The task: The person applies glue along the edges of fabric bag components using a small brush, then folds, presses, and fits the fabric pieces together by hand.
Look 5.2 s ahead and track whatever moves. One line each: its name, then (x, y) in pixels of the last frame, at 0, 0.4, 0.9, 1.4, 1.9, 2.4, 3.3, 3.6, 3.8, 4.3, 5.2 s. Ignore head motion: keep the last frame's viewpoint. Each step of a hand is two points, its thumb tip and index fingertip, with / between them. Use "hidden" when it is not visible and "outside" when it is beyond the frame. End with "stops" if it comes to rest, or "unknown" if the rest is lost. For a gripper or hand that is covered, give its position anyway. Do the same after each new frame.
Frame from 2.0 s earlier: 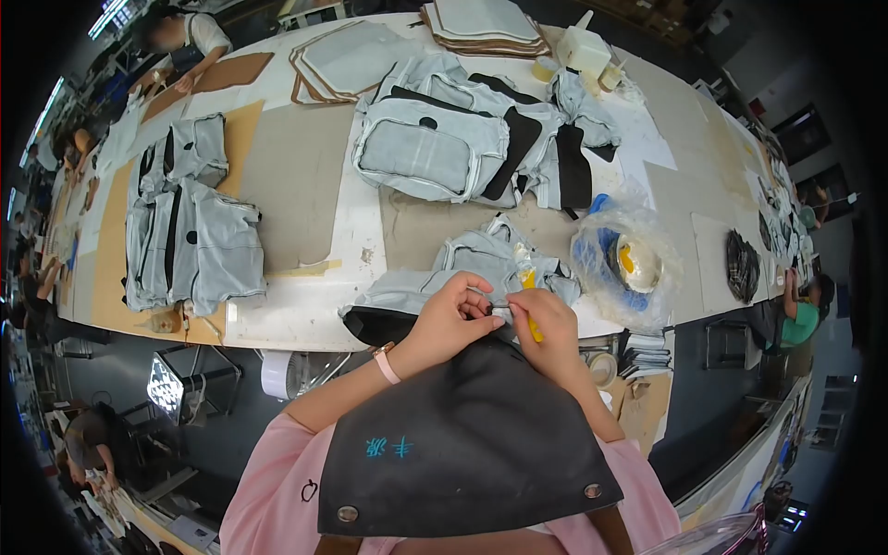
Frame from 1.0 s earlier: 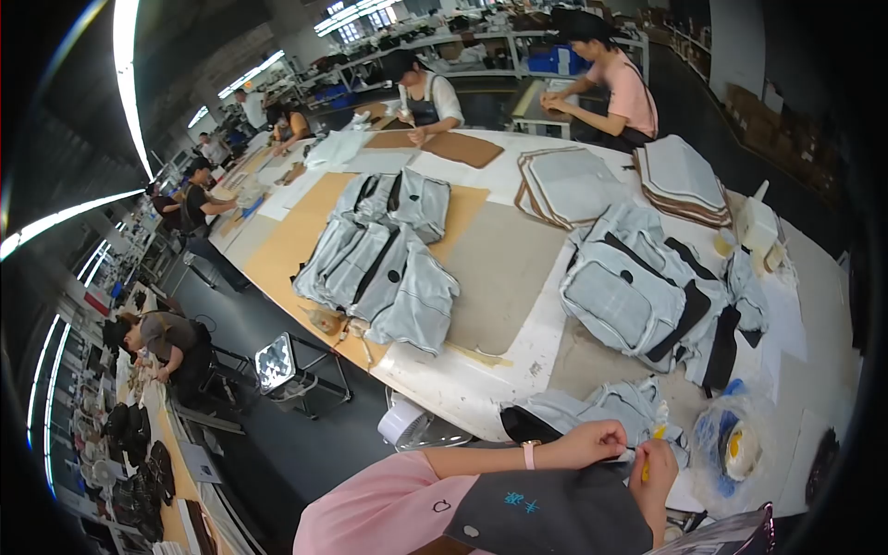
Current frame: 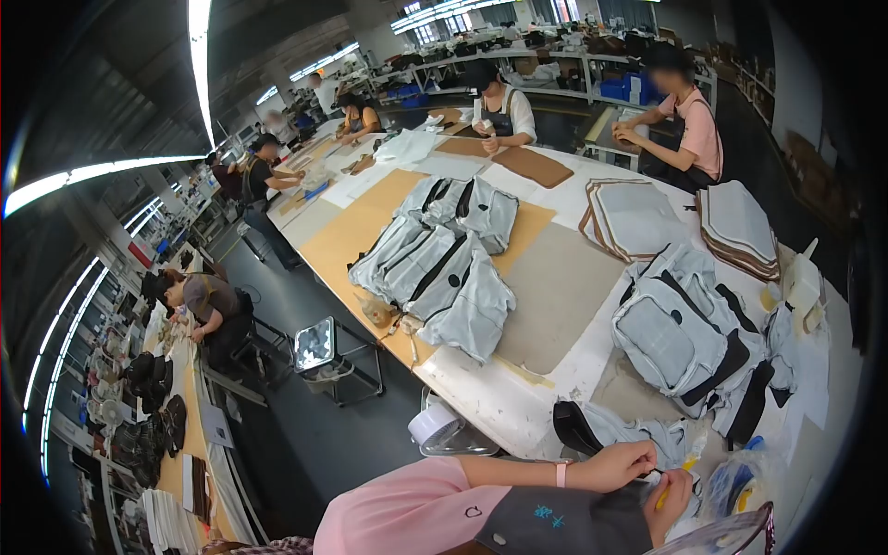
yellow-handled glue brush: (685, 466) (685, 479) (679, 474) (681, 481) (680, 478) (682, 478) (682, 477) (679, 479) (684, 483) (694, 503) (682, 499)
gray fabric bag piece with black lining: (613, 432) (608, 439) (617, 439) (624, 446) stops
left hand: (648, 466)/(650, 462) (642, 491)/(648, 478) (634, 480)/(647, 461) (640, 486)/(651, 468) (638, 488)/(650, 471) (640, 487)/(651, 471) (637, 486)/(651, 467) (638, 488)/(652, 470) (649, 485)/(664, 467) stops
right hand: (668, 479)/(670, 474) (665, 488)/(668, 484) (659, 483)/(663, 480) (656, 494)/(669, 483) (658, 492)/(664, 485) (659, 493)/(667, 486) (661, 489)/(669, 482) (663, 488)/(667, 486) (670, 490)/(673, 488) (699, 507)/(707, 503) (670, 510)/(682, 502)

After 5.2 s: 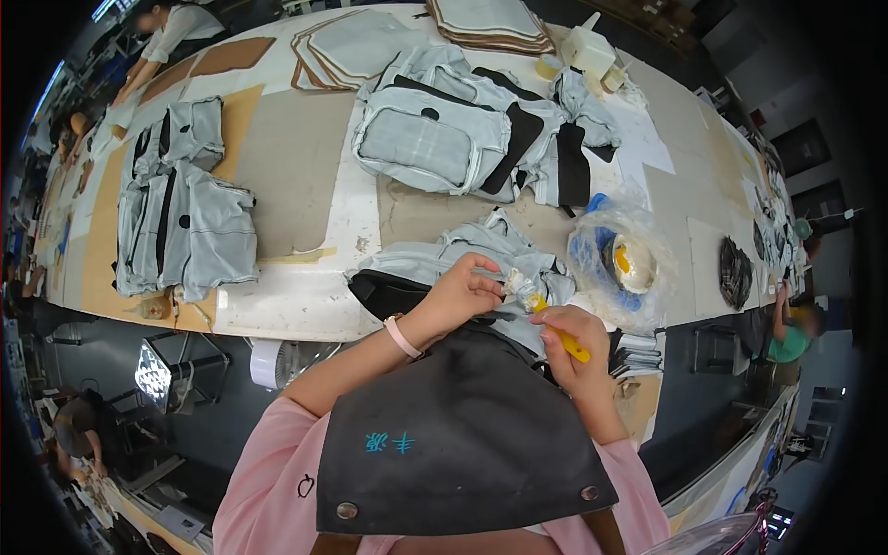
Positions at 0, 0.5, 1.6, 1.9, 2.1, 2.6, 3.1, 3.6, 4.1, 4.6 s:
yellow-handled glue brush: (547, 314) (546, 317) (546, 298) (542, 305) (547, 299) stops
gray fabric bag piece with black lining: (438, 279) (435, 279) (448, 279) (453, 282) (454, 282) (458, 277) (457, 269) (453, 272) stops
left hand: (497, 304)/(496, 272) (494, 302)/(496, 270) (499, 309)/(504, 284) (505, 325)/(528, 300) (508, 332)/(541, 310) (481, 327)/(500, 312) (496, 286)/(496, 284) (505, 291)/(503, 276) (506, 300)/(495, 286) (505, 302)/(496, 290)
right hand: (539, 332)/(549, 319) (542, 337)/(549, 319) (525, 304)/(533, 287) (525, 308)/(533, 291) (532, 294)/(534, 284) (533, 284)/(537, 280) (532, 288)/(536, 284) (529, 293)/(536, 284) (523, 295)/(532, 290) (522, 296)/(531, 293)

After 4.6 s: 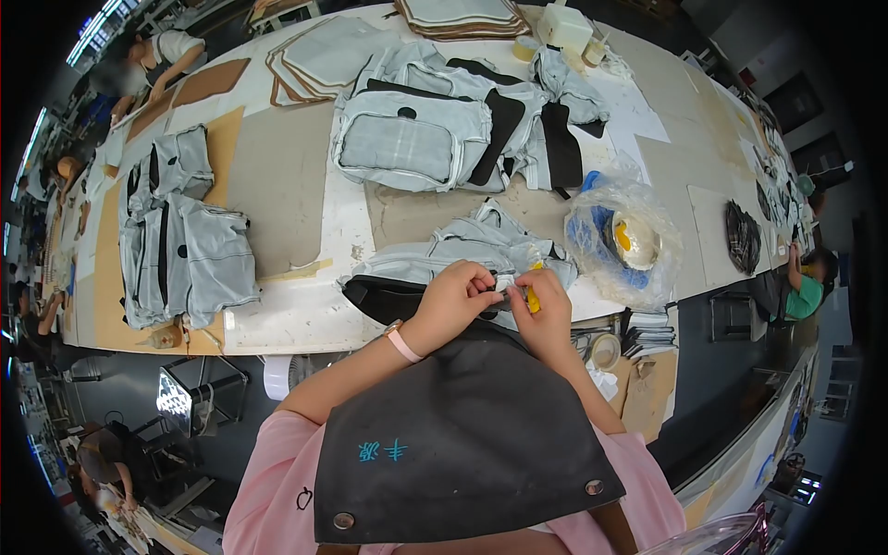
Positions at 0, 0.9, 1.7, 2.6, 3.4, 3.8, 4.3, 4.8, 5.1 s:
yellow-handled glue brush: (534, 289) (536, 285) (526, 298) (569, 298) (553, 288) (533, 293) (530, 295) (528, 306) (557, 293)
left hand: (497, 298)/(486, 286) (495, 301)/(487, 271) (489, 317)/(491, 284) (490, 306)/(491, 276) (494, 309)/(493, 274) (493, 309)/(492, 272) (494, 309)/(492, 272) (492, 308)/(491, 271) (497, 302)/(490, 270)
right hand: (513, 290)/(522, 285) (521, 285)/(521, 267) (507, 312)/(513, 292) (587, 293)/(585, 294) (547, 282)/(554, 282) (528, 294)/(534, 290) (529, 302)/(532, 299) (527, 316)/(529, 309) (557, 310)/(562, 300)

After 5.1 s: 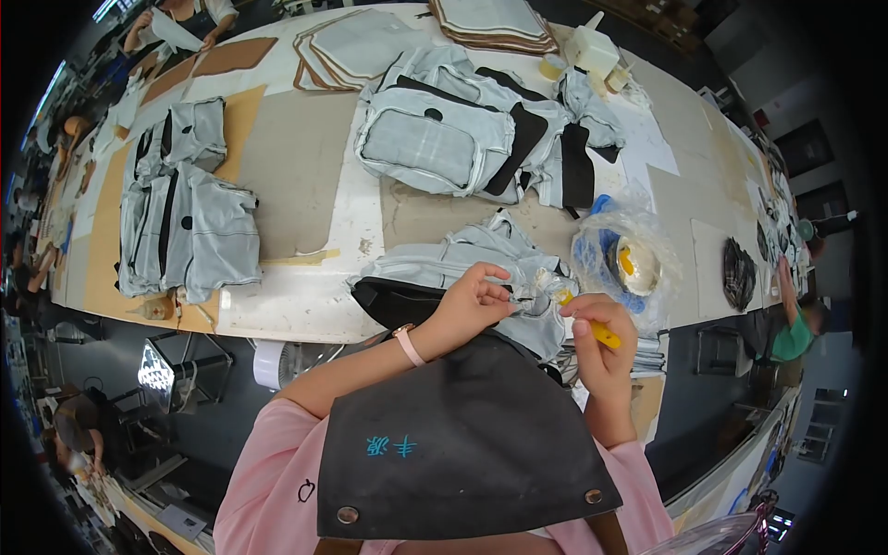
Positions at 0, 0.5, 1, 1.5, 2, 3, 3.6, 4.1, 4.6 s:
yellow-handled glue brush: (576, 307) (562, 317) (562, 317) (559, 324) (580, 318) (635, 289) (630, 255) (642, 291) hidden
gray fabric bag piece with black lining: (445, 283) (447, 283) (446, 282) (445, 282) (442, 282) (471, 275) (205, 148) (187, 141) (187, 141)
gray fabric bag piece with black oval patch: (493, 237) (493, 237) (493, 237) (493, 237) (493, 237) (493, 237) (493, 237) (493, 237) (493, 286)
left hand: (510, 311)/(506, 279) (511, 308)/(506, 278) (508, 303)/(506, 279) (504, 295)/(504, 280) (496, 289)/(498, 275) (386, 255)/(390, 239) (222, 158)/(207, 172) (402, 179)/(402, 138) (454, 274)/(442, 243)
right hand: (573, 323)/(580, 314) (562, 332)/(565, 320) (558, 334)/(563, 322) (554, 347)/(561, 335) (576, 337)/(586, 326) (630, 307)/(629, 297) (627, 274)/(627, 265) (637, 296)/(639, 288) (622, 278)/(617, 273)

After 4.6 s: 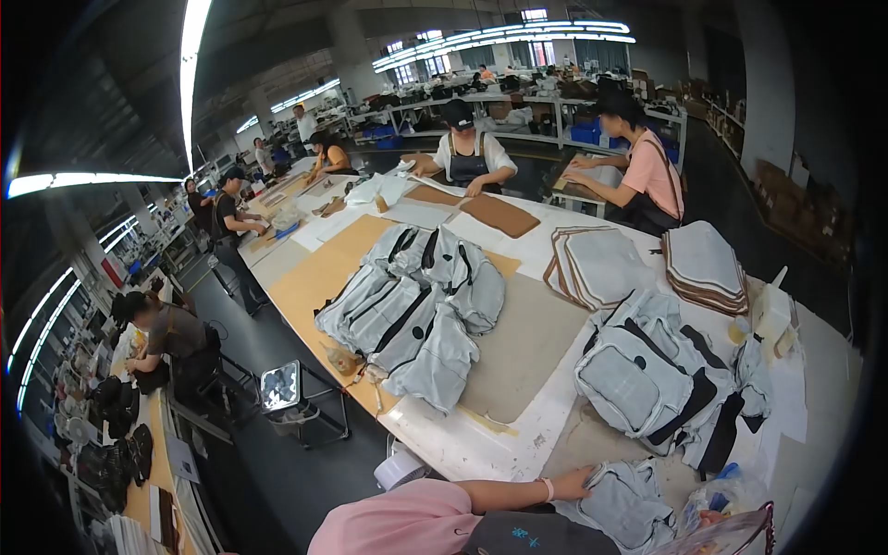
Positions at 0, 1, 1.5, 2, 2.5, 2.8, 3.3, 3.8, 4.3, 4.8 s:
yellow-handled glue brush: hidden hidden hidden hidden (637, 397) (620, 401) (635, 422) (630, 455) (639, 463) (598, 483)
gray fabric bag piece with black oval patch: (623, 506) outside outside (437, 503) (421, 476) (397, 468) (429, 474) (439, 505) (472, 520) outside

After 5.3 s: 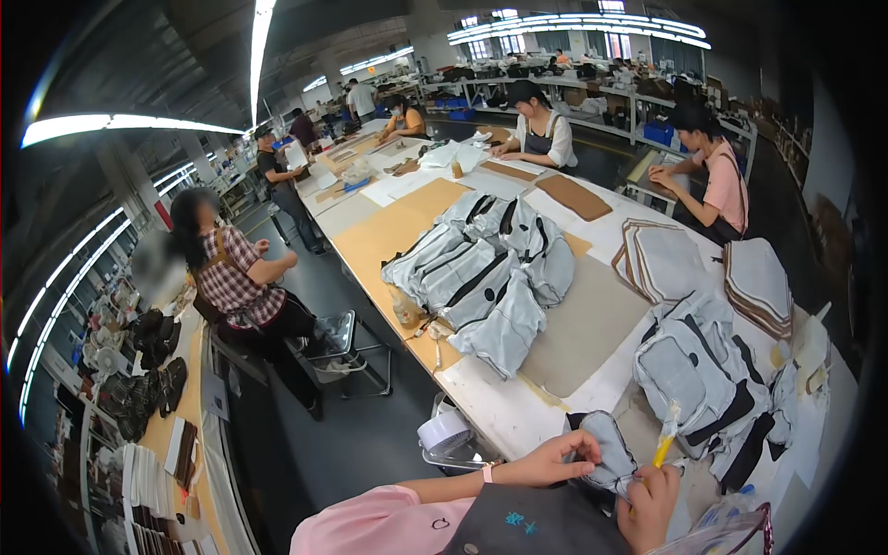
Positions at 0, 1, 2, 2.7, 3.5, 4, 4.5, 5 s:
yellow-handled glue brush: (663, 448) (667, 459) (705, 481) (682, 462) (674, 467) (655, 456) stops
gray fabric bag piece with black oval patch: (606, 458) (646, 475) (649, 472) (660, 476) (656, 473) (663, 475) (661, 486) (655, 480)
left hand: (590, 470)/(598, 457) (607, 485)/(624, 467) (601, 433)/(606, 424) (630, 498)/(650, 469) (624, 485)/(636, 472) (610, 476)/(616, 471) (613, 477)/(624, 471) (602, 489)/(619, 481)
right hand: (629, 496)/(634, 488) (628, 498)/(640, 484) (663, 511)/(686, 496) (638, 494)/(660, 475) (643, 494)/(654, 488) (626, 491)/(631, 482) (624, 491)/(634, 482) (621, 495)/(627, 490)

